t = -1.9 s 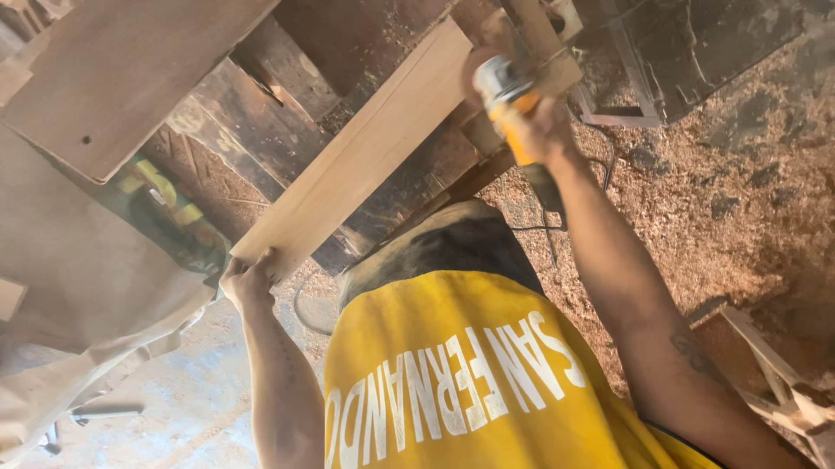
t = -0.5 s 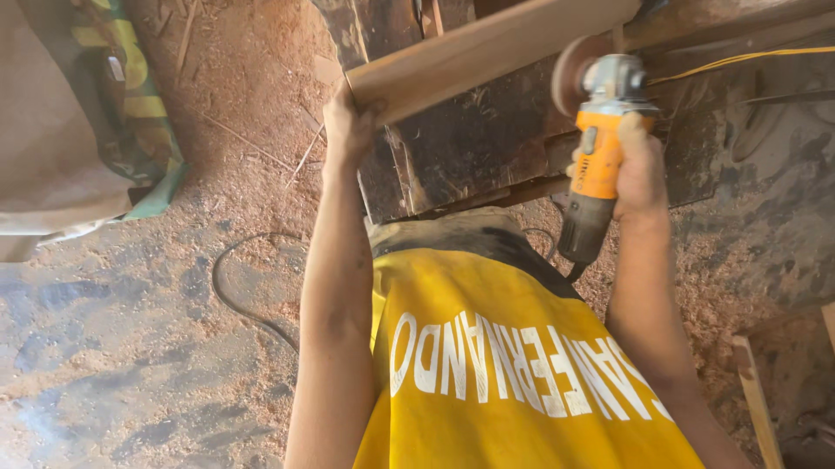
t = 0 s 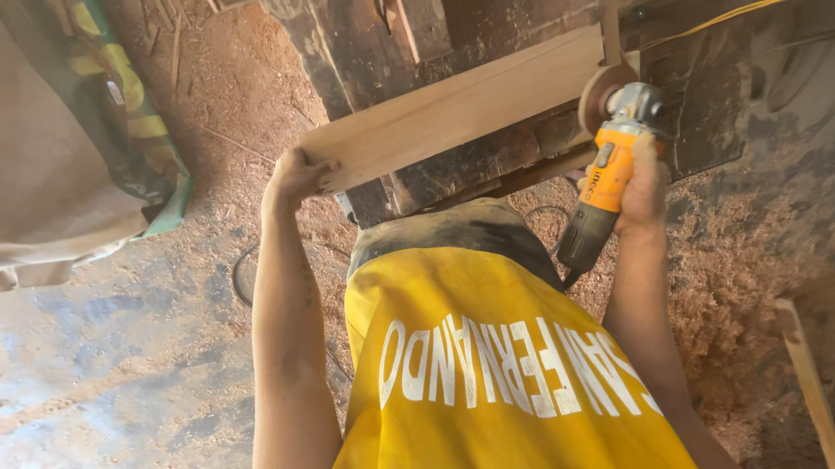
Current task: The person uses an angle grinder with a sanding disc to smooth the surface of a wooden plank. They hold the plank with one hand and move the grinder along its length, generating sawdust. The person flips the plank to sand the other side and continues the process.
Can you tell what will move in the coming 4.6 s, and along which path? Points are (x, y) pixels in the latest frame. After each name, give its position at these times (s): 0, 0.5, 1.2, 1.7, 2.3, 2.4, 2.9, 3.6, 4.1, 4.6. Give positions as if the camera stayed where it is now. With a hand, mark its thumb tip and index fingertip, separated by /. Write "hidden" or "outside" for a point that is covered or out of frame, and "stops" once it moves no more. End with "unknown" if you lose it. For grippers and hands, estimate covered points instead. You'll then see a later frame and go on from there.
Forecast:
orange angle grinder with sanding disc: (611, 169) (495, 152) (576, 126) (566, 115) (451, 162) (437, 166) (428, 186) (595, 134) (613, 158) (625, 199)
long light wooden plank: (454, 109) (453, 110) (454, 125) (446, 121) (484, 92) (477, 90) (477, 88) (452, 100) (439, 113) (470, 65)
left hand: (338, 165)/(323, 158) (342, 177)/(314, 170) (337, 195)/(317, 179) (328, 189)/(298, 171) (314, 86)/(326, 112) (322, 78)/(328, 108) (359, 97)/(333, 116) (313, 169)/(270, 114) (316, 190)/(300, 177) (331, 132)/(310, 125)
right hand: (652, 134)/(608, 138) (478, 179)/(487, 150) (554, 137)/(560, 120) (543, 126)/(551, 102) (448, 188)/(465, 155) (437, 192)/(452, 160) (430, 212)/(446, 179) (574, 143)/(590, 125) (629, 148)/(616, 126) (675, 191)/(629, 166)

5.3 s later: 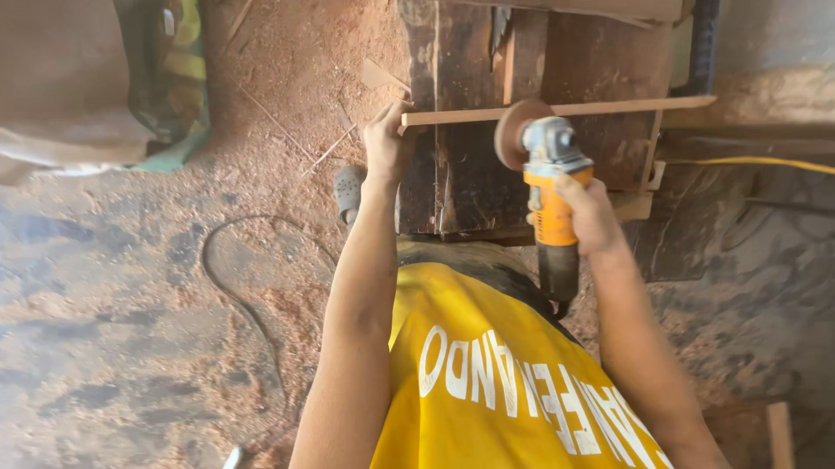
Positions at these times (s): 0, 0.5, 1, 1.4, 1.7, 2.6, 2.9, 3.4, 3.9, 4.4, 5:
orange angle grinder with sanding disc: (553, 198) (479, 178) (566, 190) (669, 176) (721, 167) (612, 156) (569, 157) (508, 153) (490, 159) (609, 171) (737, 164)
long light wooden plank: (558, 111) (550, 114) (563, 114) (556, 121) (548, 129) (596, 89) (595, 91) (591, 88) (588, 85) (578, 90) (553, 111)
left hand: (426, 119)/(416, 109) (427, 120)/(419, 106) (419, 123)/(419, 106) (421, 135)/(417, 131) (421, 140)/(417, 138) (448, 108)/(435, 103) (449, 100)/(443, 96) (437, 105)/(438, 94) (432, 109)/(430, 89) (418, 113)/(424, 102) (414, 126)/(410, 120)
right hand: (561, 179)/(537, 176) (464, 162)/(457, 167) (562, 164)/(547, 172) (681, 141)/(652, 156) (751, 125)/(711, 138) (618, 120)/(593, 132) (572, 120)/(548, 131) (501, 127)/(488, 133) (466, 154)/(461, 147) (613, 143)/(589, 153) (791, 126)/(745, 130)

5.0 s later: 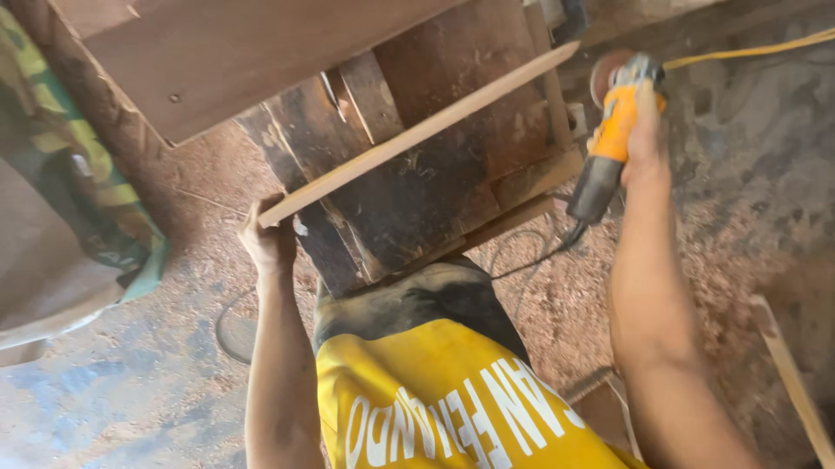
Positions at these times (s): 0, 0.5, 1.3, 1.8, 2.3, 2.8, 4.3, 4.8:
orange angle grinder with sanding disc: (616, 130) (499, 219) (347, 257) (401, 245) (576, 173) (580, 168) (455, 185) (602, 118)
long light wooden plank: (421, 133) (439, 116) (413, 123) (423, 124) (413, 151) (439, 103) (418, 111) (413, 123)
left hand: (288, 198)/(280, 196) (296, 187)/(291, 169) (291, 190)/(285, 164) (290, 180)/(289, 167) (280, 202)/(285, 187) (289, 183)/(288, 167) (281, 183)/(271, 180) (271, 193)/(262, 186)
right hand: (650, 80)/(613, 92) (506, 189)/(486, 183) (328, 253)/(332, 247) (385, 236)/(384, 232) (582, 134)/(561, 152) (608, 130)/(575, 142) (455, 157)/(441, 160) (649, 74)/(606, 83)

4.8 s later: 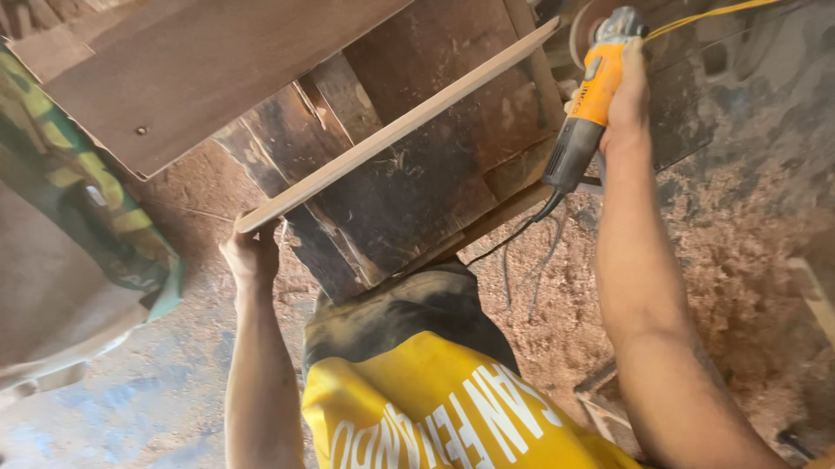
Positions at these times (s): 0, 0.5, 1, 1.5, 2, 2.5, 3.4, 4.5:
orange angle grinder with sanding disc: (596, 94) (540, 192) (530, 207) (528, 210) (451, 210) (293, 226) (455, 152) (434, 161)
long light wooden plank: (402, 126) (373, 117) (365, 141) (392, 101) (395, 87) (376, 98) (377, 106) (407, 75)
left hand: (272, 213)/(263, 207) (266, 249)/(263, 239) (211, 273)/(204, 210) (268, 204)/(259, 186) (276, 172)/(262, 159) (258, 176)/(249, 164) (258, 192)/(260, 177) (271, 175)/(268, 156)
right hand: (642, 42)/(598, 56) (582, 158)/(541, 157) (570, 178)/(531, 175) (564, 176)/(524, 178) (456, 179)/(438, 171) (269, 221)/(282, 220) (442, 121)/(436, 136) (425, 126)/(414, 134)

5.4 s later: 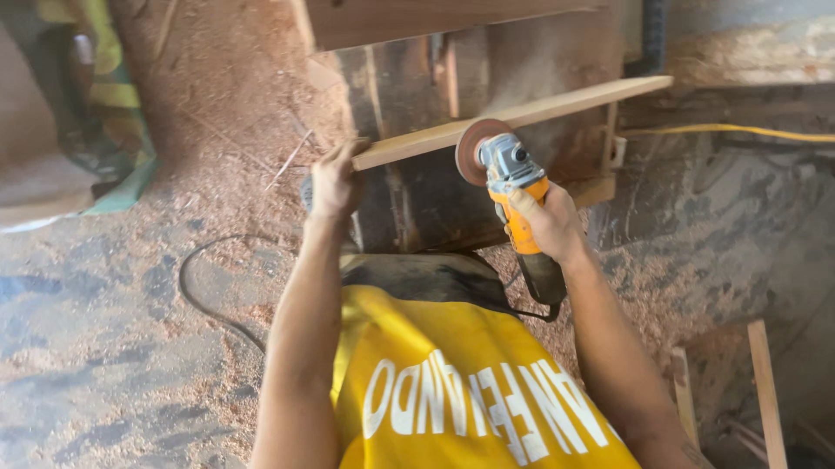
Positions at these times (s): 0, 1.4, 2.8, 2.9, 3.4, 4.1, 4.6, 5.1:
orange angle grinder with sanding disc: (522, 211) (507, 220) (594, 198) (618, 190) (685, 184) (483, 233) (494, 229) (639, 191)
long light wooden plank: (515, 117) (535, 121) (521, 127) (516, 134) (535, 132) (548, 110) (540, 118) (535, 131)
left hand: (361, 154)/(367, 138) (389, 151)/(400, 130) (368, 155)/(390, 140) (365, 168)/(387, 147) (378, 176)/(391, 154) (393, 145)/(411, 125) (388, 148)/(404, 131) (389, 152)/(406, 139)
right hand: (513, 192)/(501, 191) (508, 201)/(488, 200) (604, 164)/(581, 178) (633, 157)/(605, 174) (727, 150)/(682, 156) (475, 222)/(466, 216) (486, 220)/(478, 215) (657, 157)/(627, 170)

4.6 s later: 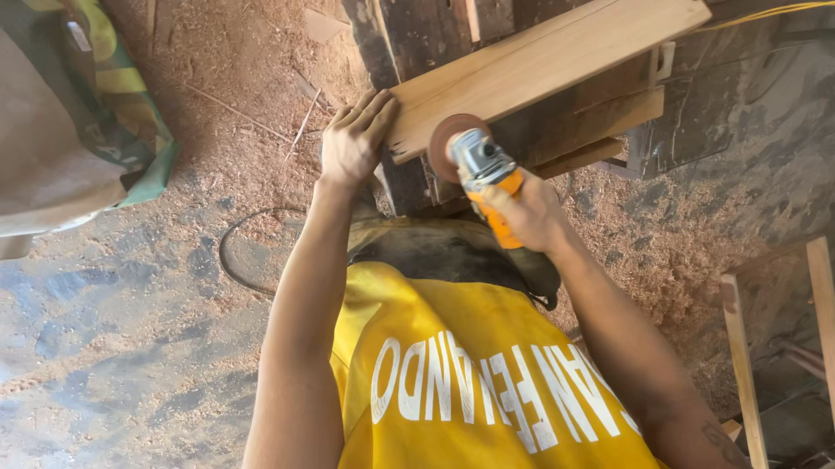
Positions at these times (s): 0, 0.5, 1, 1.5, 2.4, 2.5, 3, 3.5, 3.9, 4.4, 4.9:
orange angle grinder with sanding disc: (496, 198) (668, 130) (716, 113) (515, 132) (498, 134) (527, 126) (680, 93) (638, 127) (488, 160) (408, 172) (585, 125)
long light wooden plank: (543, 63) (539, 77) (549, 48) outside (556, 2) (553, 10) (505, 61) (509, 57) (550, 35) (525, 33) (504, 58)
left hand: (378, 119)/(392, 99) (378, 125)/(394, 108) (366, 131)/(378, 99) (390, 68)/(379, 58) (374, 80)/(362, 74) (372, 85)/(361, 74) (348, 122)/(339, 113) (336, 118)/(336, 111) (348, 102)/(358, 69) (349, 102)/(342, 76) (324, 117)/(330, 101)
right hand: (485, 190)/(479, 183) (688, 88)/(653, 106) (758, 76)/(712, 84) (513, 123)/(497, 103) (495, 121)/(478, 109) (532, 105)/(509, 102) (738, 44)/(681, 57) (676, 90)/(631, 91) (481, 147)/(463, 136) (393, 169)/(407, 152) (605, 89)/(572, 102)

